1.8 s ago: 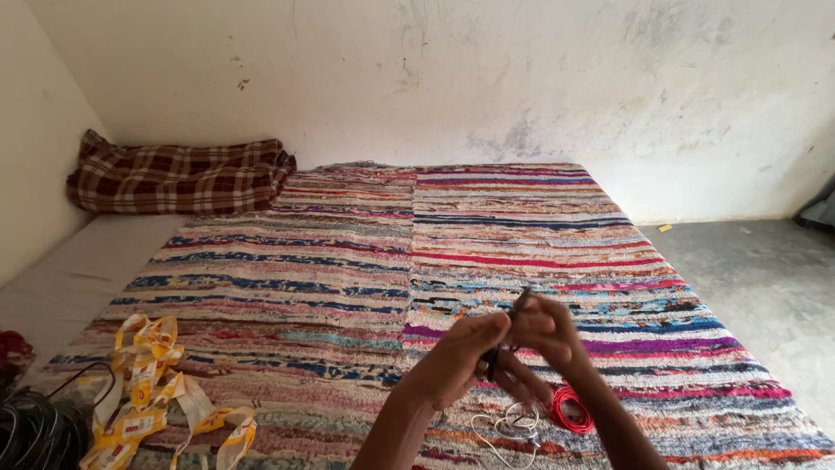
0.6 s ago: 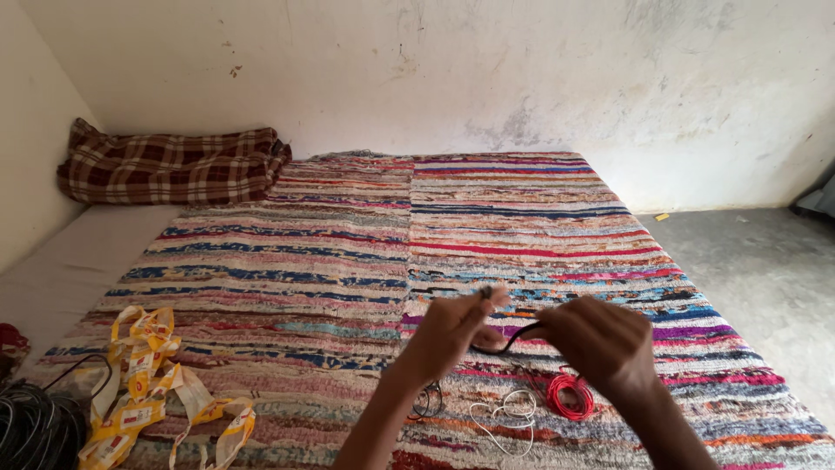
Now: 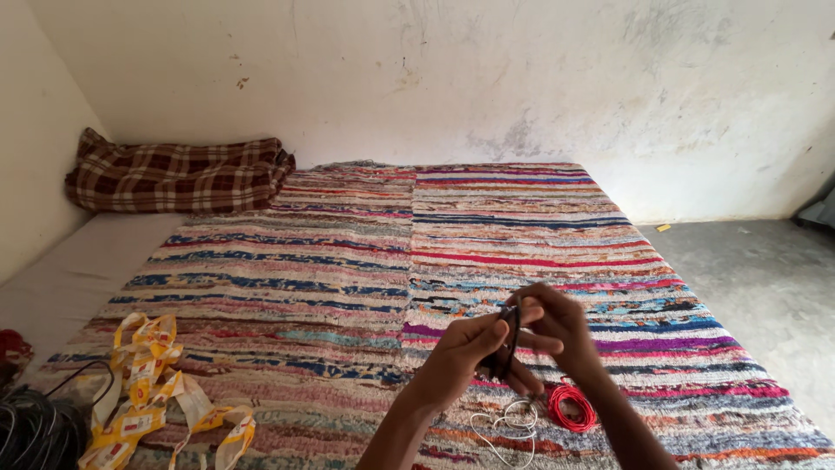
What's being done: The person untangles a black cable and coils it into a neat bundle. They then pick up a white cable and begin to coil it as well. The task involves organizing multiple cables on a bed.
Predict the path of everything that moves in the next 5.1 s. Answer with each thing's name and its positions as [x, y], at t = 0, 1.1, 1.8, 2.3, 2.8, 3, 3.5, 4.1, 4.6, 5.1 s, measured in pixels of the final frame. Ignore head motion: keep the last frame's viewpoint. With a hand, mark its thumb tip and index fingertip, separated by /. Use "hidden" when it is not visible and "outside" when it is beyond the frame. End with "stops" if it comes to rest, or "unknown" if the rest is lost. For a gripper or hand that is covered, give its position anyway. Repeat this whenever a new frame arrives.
black cable: [506, 345] [498, 332] [504, 351] [460, 289] [464, 299] [484, 318] [525, 373] [481, 321] [484, 325] [512, 361]
left hand: [500, 318]/[536, 309] [505, 336]/[514, 337] [499, 335]/[537, 325] [456, 286]/[466, 252] [467, 304]/[486, 298] [492, 320]/[506, 307] [518, 359]/[541, 385] [479, 318]/[494, 286] [490, 326]/[498, 301] [505, 350]/[526, 381]
right hand: [523, 307]/[515, 301] [530, 341]/[536, 341] [530, 306]/[521, 320] [465, 365]/[448, 375] [521, 382]/[504, 366] [530, 360]/[526, 350] [535, 306]/[529, 300] [484, 391]/[473, 376] [506, 391]/[498, 382] [520, 362]/[505, 320]

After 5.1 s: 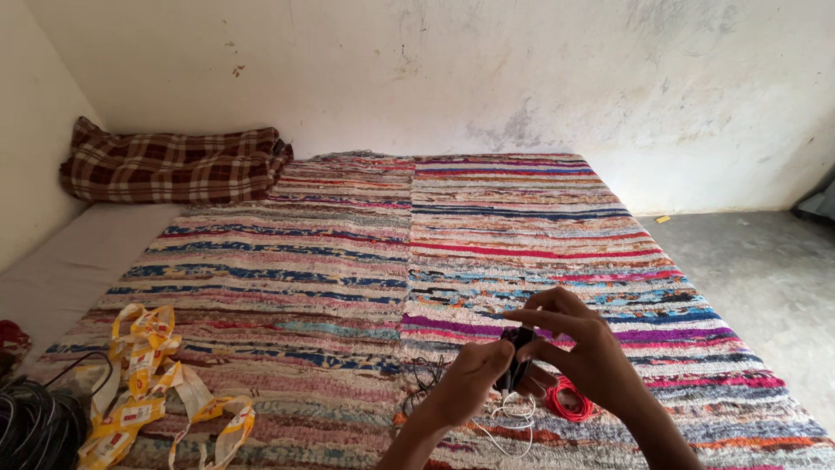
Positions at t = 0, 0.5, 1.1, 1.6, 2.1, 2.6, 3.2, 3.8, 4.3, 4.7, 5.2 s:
black cable: [514, 355] [505, 355] [502, 346] [489, 329] [512, 359] [511, 372] [476, 341] [488, 354] [462, 341] [472, 344] [486, 372]
left hand: [507, 345]/[527, 375] [492, 338]/[532, 353] [485, 332]/[518, 345] [503, 338]/[509, 313] [520, 366]/[527, 375] [524, 374]/[532, 376] [499, 371]/[486, 320] [498, 361]/[504, 364] [475, 348]/[478, 345] [492, 356]/[492, 348] [508, 400]/[518, 400]
right hand: [522, 356]/[507, 314] [517, 353]/[519, 308] [504, 360]/[500, 323] [527, 381]/[528, 378] [520, 373]/[520, 339] [521, 343]/[507, 333] [521, 366]/[525, 373] [527, 361]/[522, 358] [546, 422]/[511, 390] [515, 362]/[507, 385] [503, 373]/[484, 364]

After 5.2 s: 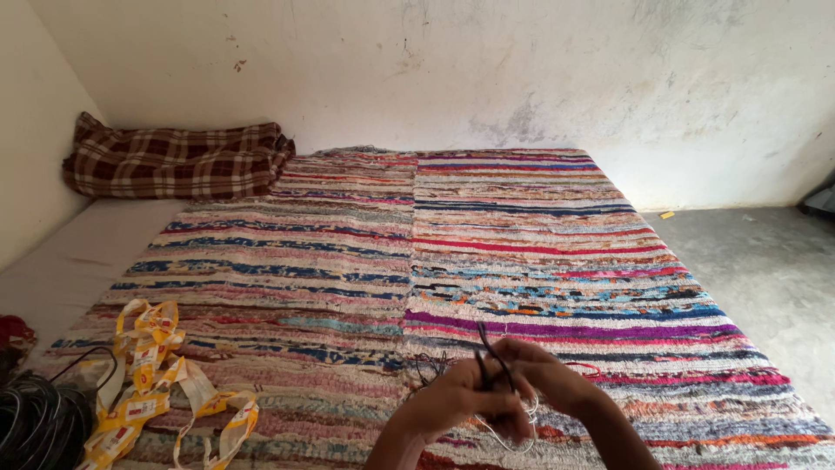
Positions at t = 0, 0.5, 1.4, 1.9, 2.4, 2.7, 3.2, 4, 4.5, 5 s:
black cable: [489, 369] [487, 387] [491, 392] [482, 416] [489, 393] [483, 414] [505, 368] [478, 357] [445, 357] [492, 369]
left hand: [512, 398]/[522, 398] [486, 402]/[489, 401] [505, 408]/[533, 413] [444, 332]/[456, 332] [469, 327]/[488, 344] [481, 335]/[507, 352] [492, 342]/[524, 360] [481, 322]/[503, 345] [437, 284]/[462, 292] [486, 324]/[500, 362]
right hand: [507, 370]/[487, 361] [543, 364]/[520, 363] [500, 367]/[482, 360] [556, 447]/[542, 455] [488, 432]/[494, 440] [488, 424]/[487, 348] [508, 312]/[486, 318] [463, 366]/[464, 372] [462, 409]/[465, 404] [509, 348]/[519, 355]

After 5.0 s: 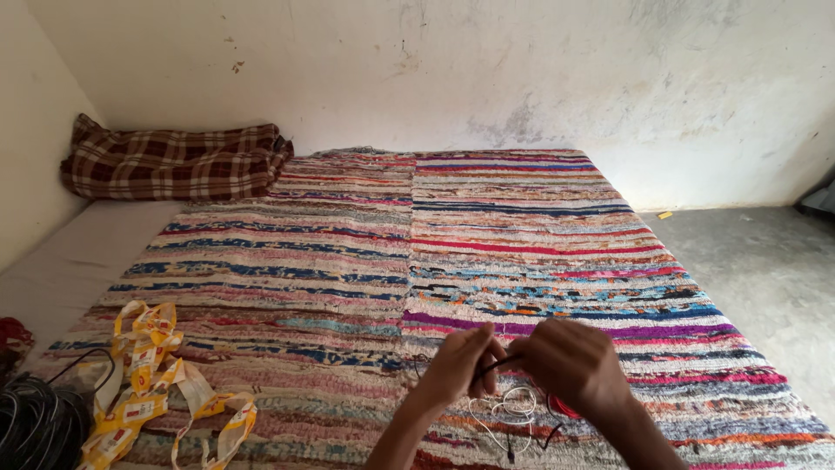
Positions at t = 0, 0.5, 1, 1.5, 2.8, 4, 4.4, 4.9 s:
black cable: [489, 369] [511, 376] [474, 321] [465, 325] [467, 316] [498, 357] [464, 303] [486, 343]
left hand: [483, 325]/[498, 363] [528, 365]/[546, 381] [493, 329]/[500, 290] [477, 322]/[480, 293] [479, 321]/[489, 297] [492, 350]/[529, 333] [472, 307]/[470, 269] [490, 345]/[500, 317]
right hand: [506, 349]/[516, 356] [522, 320]/[511, 334] [474, 407]/[467, 419] [524, 394]/[516, 390] [463, 409]/[463, 406] [516, 356]/[509, 352] [482, 397]/[480, 389] [543, 377]/[550, 365]

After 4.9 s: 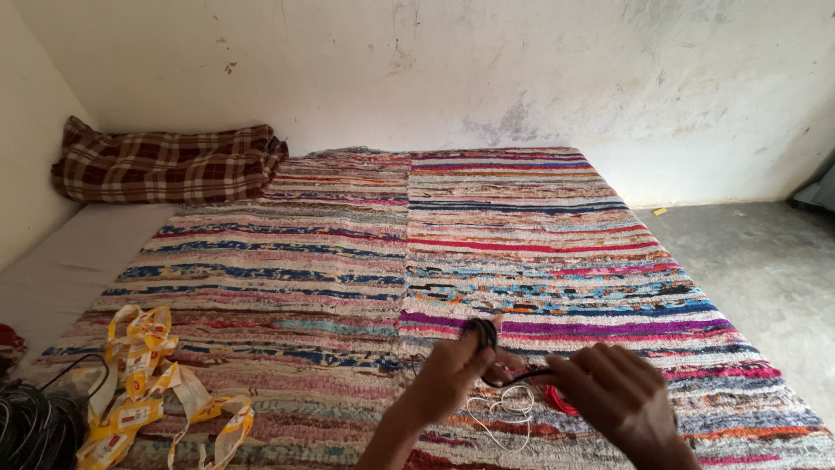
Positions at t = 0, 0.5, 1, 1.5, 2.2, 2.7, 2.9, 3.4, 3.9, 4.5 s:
black cable: [484, 342] [509, 387] [479, 321] [481, 349] [499, 378] [490, 365] [483, 358] [487, 364] [505, 381] [471, 358]
left hand: [488, 345]/[498, 316] [502, 382]/[538, 363] [480, 328]/[487, 292] [486, 358]/[494, 354] [508, 391]/[526, 372] [496, 371]/[512, 360] [491, 364]/[505, 350] [503, 378]/[512, 365] [521, 415]/[531, 407] [486, 359]/[495, 346]
right hand: [542, 377]/[548, 364] [543, 340]/[529, 330] [486, 409]/[480, 382] [538, 393]/[527, 379] [528, 357]/[505, 342] [523, 357]/[505, 316] [530, 357]/[521, 316] [535, 350]/[522, 340] [524, 378]/[498, 352] [524, 388]/[513, 396]

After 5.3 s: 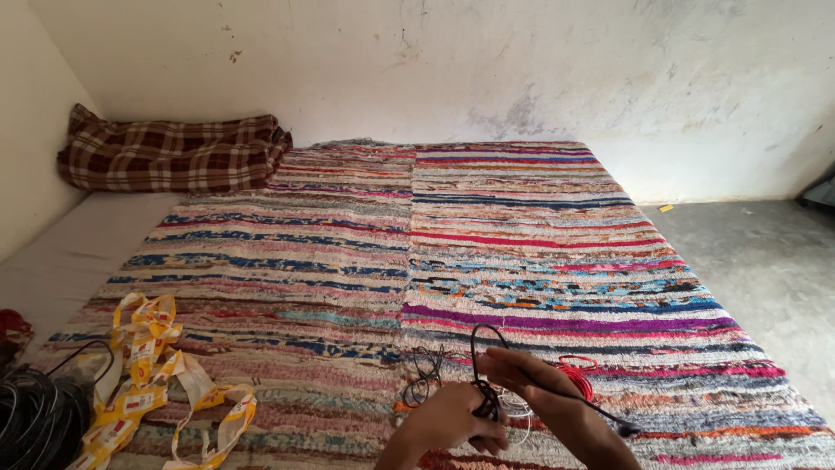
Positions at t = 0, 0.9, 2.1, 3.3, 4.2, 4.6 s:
black cable: [488, 392] [475, 355] [493, 360] [511, 383] [506, 390] [473, 359]
left hand: [500, 426]/[500, 425] [493, 368]/[495, 346] [488, 360]/[509, 362] [522, 383]/[528, 392] [517, 363]/[541, 396] [487, 308]/[514, 319]
right hand: [521, 391]/[491, 347] [522, 383]/[518, 363] [554, 356]/[529, 359] [537, 353]/[502, 379] [504, 354]/[491, 351] [472, 397]/[467, 405]

